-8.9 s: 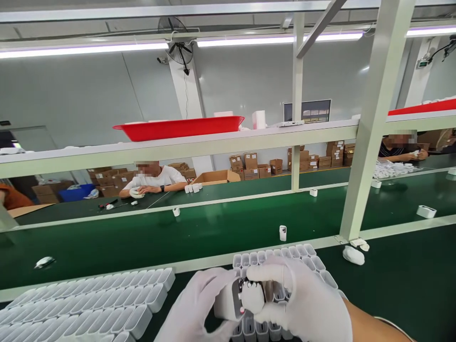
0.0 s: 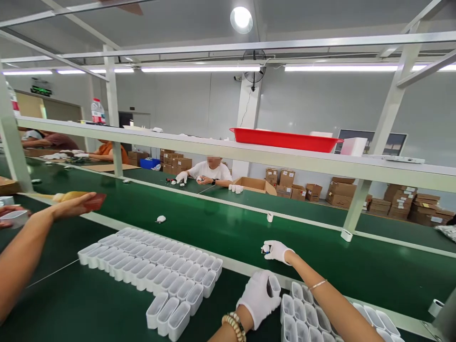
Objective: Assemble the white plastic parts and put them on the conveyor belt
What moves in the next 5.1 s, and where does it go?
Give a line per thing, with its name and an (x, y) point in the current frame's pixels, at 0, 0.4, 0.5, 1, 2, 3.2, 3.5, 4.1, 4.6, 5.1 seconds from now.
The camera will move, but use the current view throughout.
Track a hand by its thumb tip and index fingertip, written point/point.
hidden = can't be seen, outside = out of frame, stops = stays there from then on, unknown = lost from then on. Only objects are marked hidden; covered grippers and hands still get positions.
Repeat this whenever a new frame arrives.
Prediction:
white plastic shell: (274, 284) (271, 280) (273, 281) (283, 302) (281, 302) (279, 297) (278, 296) (293, 310) (291, 309) (280, 298)
white insert with circuit board: hidden (284, 258) (296, 274) (303, 304) (300, 305) (288, 297) (286, 298) (298, 310) (296, 309) (286, 298)
left hand: (233, 252)/(233, 247) (264, 270)/(262, 261) (273, 281)/(272, 268) (281, 306)/(285, 283) (279, 306)/(284, 286) (281, 301)/(280, 283) (279, 300)/(279, 283) (293, 316)/(290, 296) (287, 316)/(287, 296) (285, 304)/(281, 287)

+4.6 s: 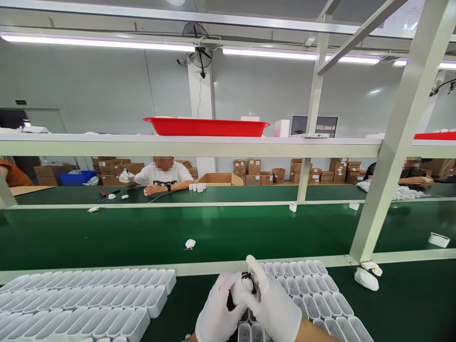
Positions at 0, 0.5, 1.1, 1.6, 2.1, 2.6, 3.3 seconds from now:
white plastic shell: (243, 287) (234, 281) (233, 285) (235, 299) (248, 311) (247, 301) (253, 297)
white insert with circuit board: (247, 285) (238, 279) (237, 283) (234, 298) (247, 309) (246, 300) (252, 296)
left hand: (240, 294)/(240, 276) (238, 285)/(235, 271) (236, 288)/(235, 273) (241, 307)/(234, 277) (248, 310)/(243, 282) (251, 314)/(239, 273) (247, 301)/(249, 270)
right hand: (246, 291)/(246, 261) (242, 314)/(239, 269) (241, 320)/(235, 272) (249, 336)/(251, 251) outside/(241, 259) (247, 333)/(241, 258) (246, 321)/(230, 280)

